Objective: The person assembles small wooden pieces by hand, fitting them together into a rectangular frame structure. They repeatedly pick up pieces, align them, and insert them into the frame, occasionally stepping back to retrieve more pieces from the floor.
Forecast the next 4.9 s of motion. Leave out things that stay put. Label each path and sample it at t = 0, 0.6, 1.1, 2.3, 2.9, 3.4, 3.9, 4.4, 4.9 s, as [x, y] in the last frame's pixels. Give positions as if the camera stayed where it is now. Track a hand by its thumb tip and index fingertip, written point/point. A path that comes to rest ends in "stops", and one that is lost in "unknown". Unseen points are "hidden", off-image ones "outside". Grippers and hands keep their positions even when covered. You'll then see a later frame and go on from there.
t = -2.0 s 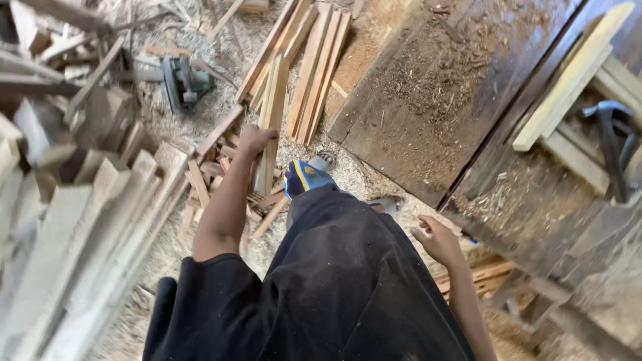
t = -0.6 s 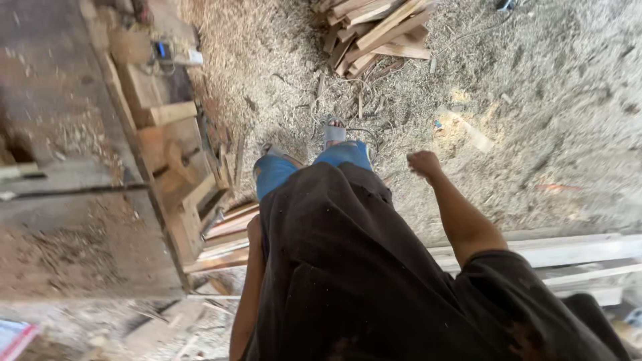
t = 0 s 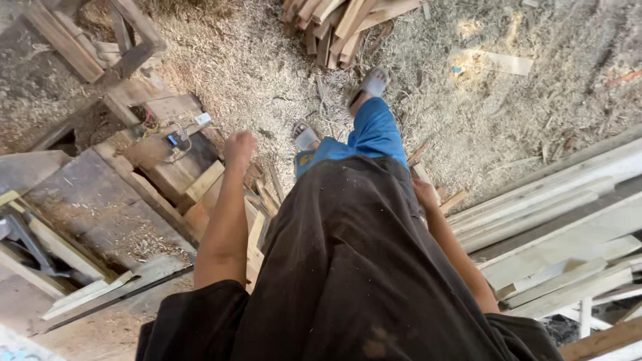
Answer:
pale yellow wooden slat: hidden hidden hidden hidden outside outside [329, 2] outside outside
pair of wooden slats: hidden hidden hidden [378, 53] [375, 58] [371, 59] [371, 56] [405, 6] outside
left hand: [253, 121]/[252, 121] [323, 67]/[296, 49] outside [341, 4]/outside outside outside [331, 21]/[318, 6] [348, 24]/[354, 33] [378, 76]/[373, 64]
right hand: [396, 167]/[400, 165] [407, 47]/[403, 59] outside [383, 59]/[364, 71] [381, 64]/[359, 77] [377, 64]/[358, 76] [377, 60]/[360, 72] [414, 23]/[383, 31] [379, 39]/[377, 29]

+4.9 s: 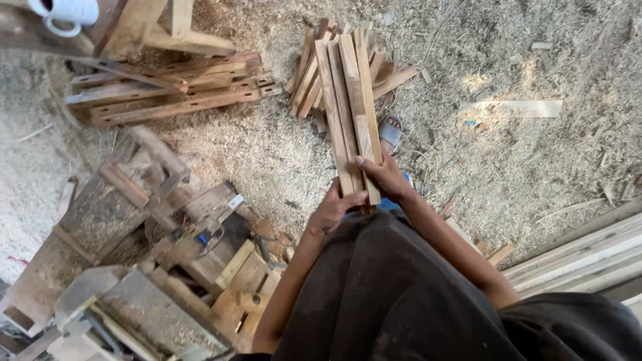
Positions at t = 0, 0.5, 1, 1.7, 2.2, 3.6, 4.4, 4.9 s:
pale yellow wooden slat: [333, 118] [281, 219] [258, 244] [268, 247] [290, 257] [269, 197] [212, 242] outside
golden-brown wooden slat: [345, 118] [304, 236] [282, 248] [292, 248] [311, 256] [293, 195] [205, 241] [150, 356]
pair of wooden slats: [362, 112] [330, 207] [312, 173] [314, 170] [346, 169] [358, 150] [208, 222] [141, 353]
left hand: [362, 191]/[360, 174] [298, 263]/[309, 258] [271, 278]/[285, 263] [286, 280]/[295, 265] [305, 286]/[315, 267] [304, 218]/[313, 208] [295, 285]/[276, 261] outside/[202, 341]
right hand: [359, 157]/[361, 142] [338, 225]/[333, 226] [369, 201]/[359, 178] [380, 189]/[368, 166] [382, 170]/[366, 181] [369, 179]/[369, 180] [270, 249]/[268, 241] [180, 351]/[192, 334]

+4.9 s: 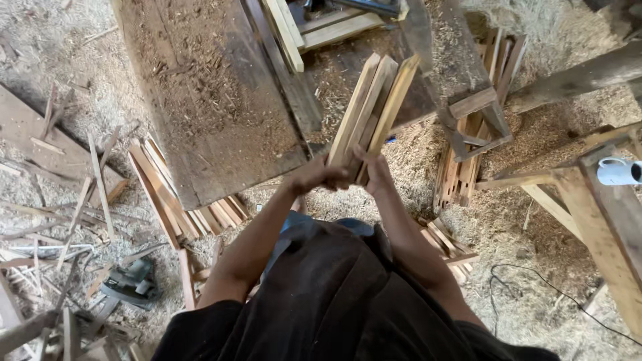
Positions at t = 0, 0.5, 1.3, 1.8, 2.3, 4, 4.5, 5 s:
pale yellow wooden slat: [353, 112] [354, 82] [331, 15] [289, 8] [270, 0] outside outside outside
golden-brown wooden slat: [367, 115] [364, 88] [348, 85] stops
pair of wooden slats: [384, 118] [379, 88] [369, 83] stops
left hand: [347, 172]/[345, 163] [339, 134]/[327, 133] [296, 105]/[302, 96] [285, 59]/[299, 42] [285, 60]/[279, 44] [295, 3]/outside [289, 31]/[265, 6] [286, 39]/[269, 24]
right hand: [354, 145]/[349, 149] [360, 111]/[376, 120] outside outside outside unknown

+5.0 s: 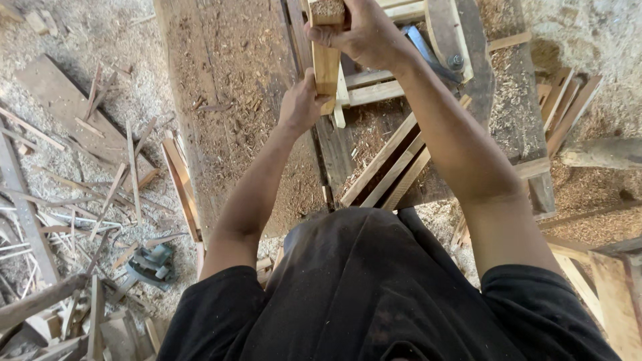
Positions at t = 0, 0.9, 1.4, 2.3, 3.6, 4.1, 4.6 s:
pale yellow wooden slat: [326, 55] [320, 58] [319, 51] [317, 35] [311, 99] [306, 103] [310, 130]
left hand: [329, 95]/[314, 80] [326, 93]/[311, 75] [324, 86]/[312, 66] [322, 74]/[309, 54] [322, 143]/[321, 121] [323, 148]/[315, 118] [312, 136]/[320, 125]
right hand: [312, 37]/[318, 8] [305, 41]/outside [302, 36]/outside [299, 16]/outside [323, 121]/[321, 94] [306, 112]/[316, 98] [304, 111]/[298, 94]

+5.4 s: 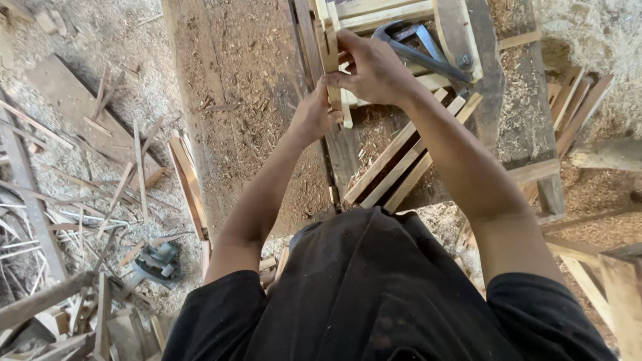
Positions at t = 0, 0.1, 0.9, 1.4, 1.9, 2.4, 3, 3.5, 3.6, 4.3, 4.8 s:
pale yellow wooden slat: [329, 55] [332, 60] [309, 46] [383, 100] [417, 263] [440, 224] stops
golden-brown wooden slat: [393, 148] [393, 148] [393, 148] [393, 148] [393, 148] [396, 141] [444, 222] [371, 278] [347, 269] [328, 276] [396, 267]
reddish-brown wooden slat: hidden hidden hidden [465, 315] [465, 315] [465, 315] [465, 315] [465, 315] [465, 315] [478, 319] [531, 246]
left hand: [341, 114]/[328, 83] [342, 109]/[329, 77] [330, 42]/[317, 11] [404, 183]/[403, 161] [386, 183]/[376, 172] [370, 160]/[360, 165] [391, 238]/[394, 221] [343, 291]/[339, 272] [329, 288]/[319, 272] [312, 303]/[302, 290] [346, 289]/[348, 259]
right hand: [326, 80]/[326, 57] [328, 76]/[328, 53] [323, 39]/[317, 5] [438, 148]/[430, 137] [458, 264]/[450, 265] [453, 186]/[445, 183] [413, 258]/[405, 255] [417, 324]/[410, 330] [422, 320]/[415, 329] [444, 310]/[435, 309] [449, 281]/[445, 271]

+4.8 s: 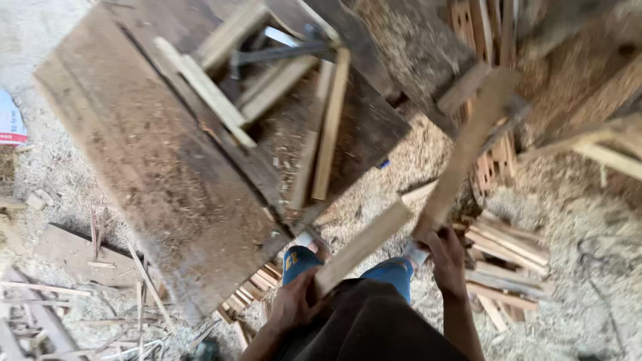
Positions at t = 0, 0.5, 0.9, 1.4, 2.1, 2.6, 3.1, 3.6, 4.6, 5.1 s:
golden-brown wooden slat: [361, 248] [219, 169] [226, 154] [150, 100] [178, 72] [152, 57] [133, 92] [170, 77] [145, 85] [171, 86]
reddish-brown wooden slat: [466, 150] [316, 128] stops
left hand: [327, 297]/[316, 265] [243, 233]/[242, 213] [214, 210]/[250, 192] [217, 155]/[207, 144] [222, 115]/[197, 96] [177, 75]/[160, 62] [166, 111]/[159, 93] [223, 118]/[200, 106] [204, 122]/[178, 109] [214, 115]/[190, 107]
right hand: [432, 234]/[427, 226] [349, 171]/[358, 173] [218, 108]/[204, 111] [135, 114]/[129, 77] [152, 90]/[133, 55] [131, 77]/[109, 44] [116, 89]/[80, 34] [142, 79]/[134, 56] [113, 74]/[84, 48] [148, 78]/[132, 64]

